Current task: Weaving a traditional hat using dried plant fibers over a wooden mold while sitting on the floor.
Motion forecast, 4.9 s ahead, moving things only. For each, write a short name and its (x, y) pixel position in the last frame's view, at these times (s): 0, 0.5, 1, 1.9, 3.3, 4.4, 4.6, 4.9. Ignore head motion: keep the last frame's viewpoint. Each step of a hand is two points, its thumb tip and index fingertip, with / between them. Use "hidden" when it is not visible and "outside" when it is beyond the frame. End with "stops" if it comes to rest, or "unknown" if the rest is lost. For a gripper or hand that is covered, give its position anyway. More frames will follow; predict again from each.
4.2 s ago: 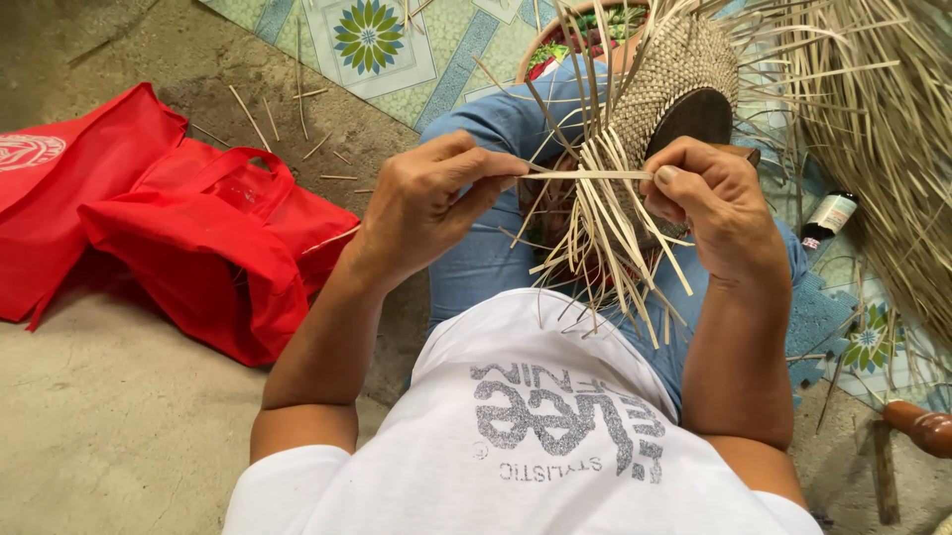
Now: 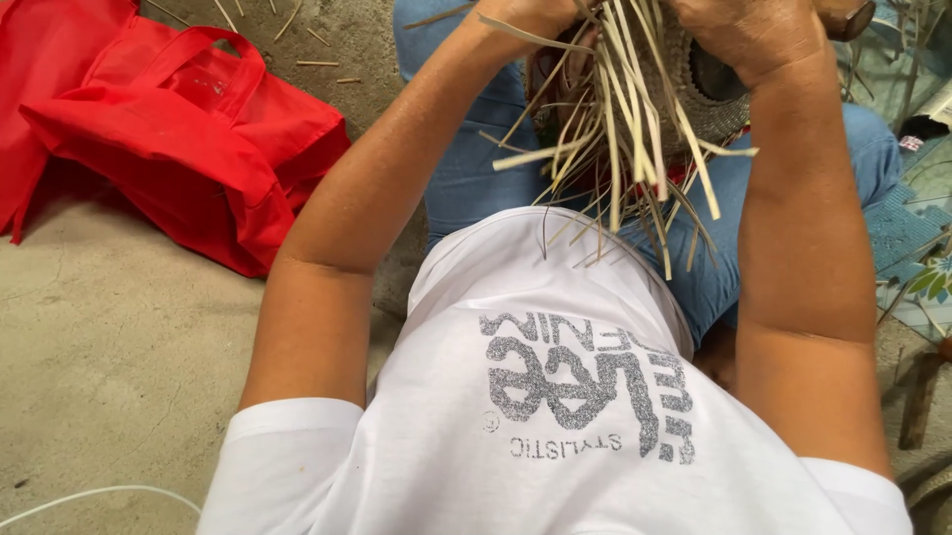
woven straw hat on wooden mold: hidden (691, 47) (694, 42) (735, 12) (743, 0) (745, 2) outside outside

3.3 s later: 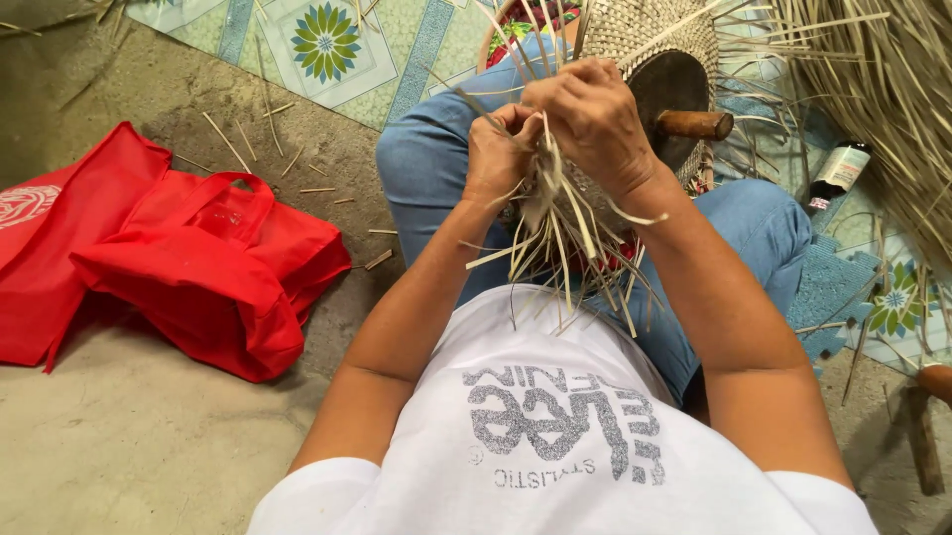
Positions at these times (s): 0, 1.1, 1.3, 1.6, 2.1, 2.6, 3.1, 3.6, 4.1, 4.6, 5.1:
woven straw hat on wooden mold: (643, 89) (644, 90) (647, 89) (641, 89) (643, 98) (639, 105) (644, 119) (656, 127) (671, 132) stops
left hand: (541, 120)/(540, 127) (551, 114)/(550, 119) (552, 116)/(545, 121) (551, 112)/(552, 111) (566, 90)/(560, 115) (563, 97)/(560, 113) (568, 109)/(562, 132) (589, 116)/(559, 110) (667, 281)/(663, 273) (684, 267)/(688, 269) (475, 183)/(529, 224)
right hand: (535, 98)/(527, 95) (561, 136)/(554, 125) (547, 93)/(536, 83) (563, 75)/(576, 70) (575, 135)/(586, 129) (592, 143)/(588, 138) (624, 230)/(617, 227) (680, 289)/(675, 284) (678, 287)/(674, 290) (703, 262)/(688, 267) (837, 285)/(840, 274)

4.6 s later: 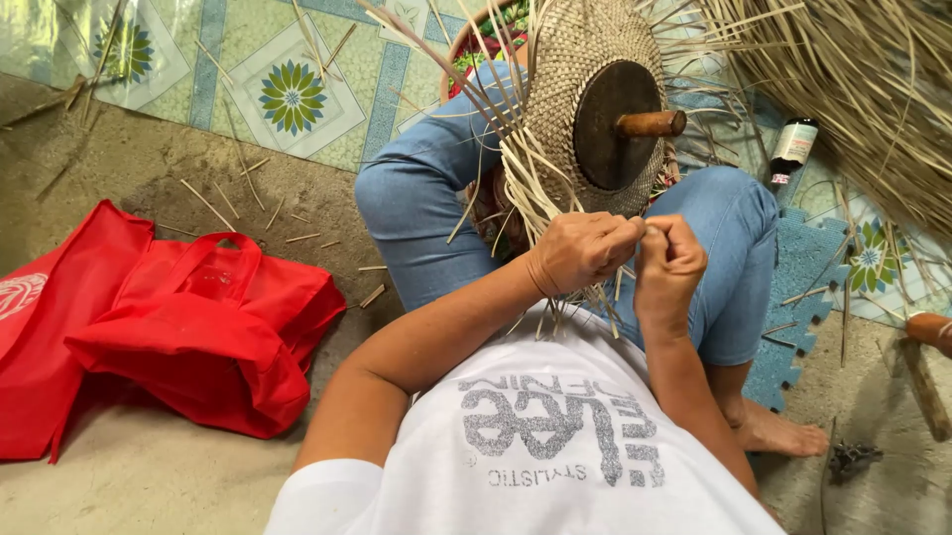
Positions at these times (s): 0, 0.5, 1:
woven straw hat on wooden mold: (593, 113) (593, 113) (556, 102)
left hand: (631, 236)/(635, 237) (406, 191)/(462, 218) (468, 133)/(480, 137)
right hand: (655, 229)/(641, 237) (784, 227)/(786, 216) (517, 140)/(490, 152)

